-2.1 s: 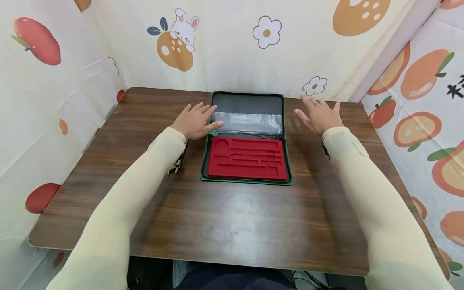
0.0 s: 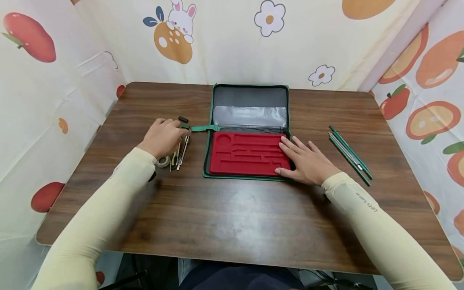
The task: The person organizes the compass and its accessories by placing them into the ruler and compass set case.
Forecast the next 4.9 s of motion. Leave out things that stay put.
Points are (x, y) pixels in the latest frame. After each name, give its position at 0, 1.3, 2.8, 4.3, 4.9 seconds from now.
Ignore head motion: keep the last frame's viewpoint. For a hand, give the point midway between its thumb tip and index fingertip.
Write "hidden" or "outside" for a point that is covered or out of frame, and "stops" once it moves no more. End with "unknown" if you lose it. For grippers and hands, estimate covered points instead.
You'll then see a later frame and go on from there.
silver metal compass: (183, 151) (198, 164) (239, 134) (265, 151) (265, 151)
left hand: (182, 137) (193, 150) (235, 146) (253, 152) (254, 147)

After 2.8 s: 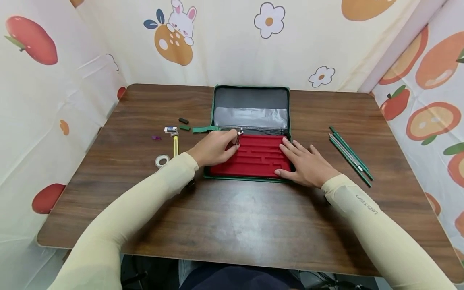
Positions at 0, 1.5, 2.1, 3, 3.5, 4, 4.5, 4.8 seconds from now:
silver metal compass: (239, 135) (265, 153) (265, 153) (260, 153) stops
left hand: (235, 147) (253, 153) (254, 148) (241, 146) (197, 140) (169, 145) (164, 154) (166, 158)

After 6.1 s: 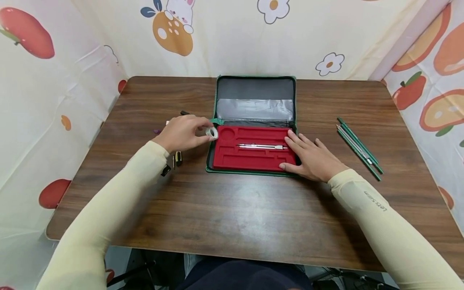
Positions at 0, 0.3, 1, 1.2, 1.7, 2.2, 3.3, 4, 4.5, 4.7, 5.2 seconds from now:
white tape roll: (212, 134) (222, 132) (228, 132) (229, 132) (228, 133) (223, 132) stops
white and blue eraser: (172, 123) (172, 123) (172, 123) (172, 123) (172, 123) hidden (176, 123) (196, 124) (210, 138) (213, 142) (221, 144)
left hand: (212, 134) (223, 133) (233, 131) (234, 130) (230, 135) (188, 123) (176, 122) (192, 124) (204, 139) (207, 143) (221, 149)

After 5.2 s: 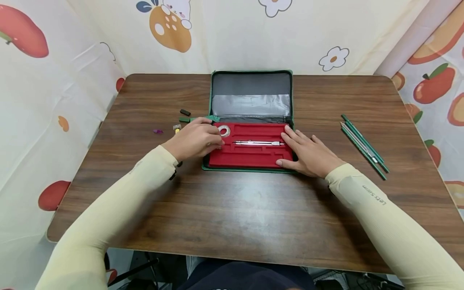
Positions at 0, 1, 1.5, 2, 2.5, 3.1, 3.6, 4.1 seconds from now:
yellow utility knife: (177, 131) (177, 131) (178, 140) (178, 148) (185, 147) (195, 131) (217, 129) (240, 128)
left hand: (221, 148) (227, 149) (198, 143) (177, 138) (174, 141) (184, 136) (211, 132) (231, 130)

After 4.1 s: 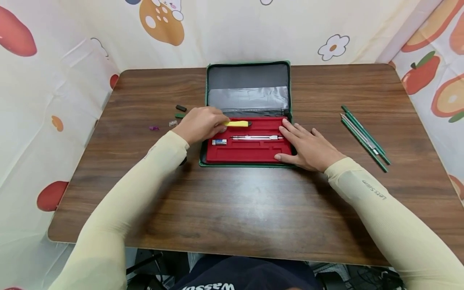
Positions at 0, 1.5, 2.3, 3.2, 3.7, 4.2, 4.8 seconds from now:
yellow utility knife: (236, 123) (269, 123) (260, 124) stops
left hand: (227, 126) (262, 124) (245, 120) (182, 116) (173, 118) (178, 117) (201, 117)

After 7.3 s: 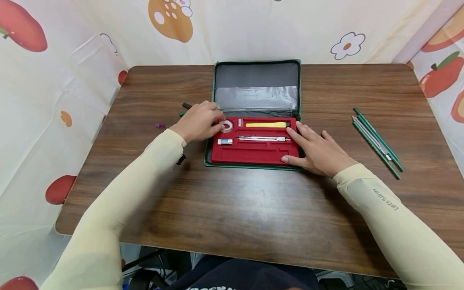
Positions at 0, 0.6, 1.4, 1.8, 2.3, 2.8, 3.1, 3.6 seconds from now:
small black cylinder: (186, 106) (186, 106) (189, 107) (189, 107) (190, 110) (208, 109) (221, 116) (236, 133)
left hand: (224, 124) (223, 130) (186, 106) (184, 104) (189, 107) (208, 109) (222, 117) (238, 136)

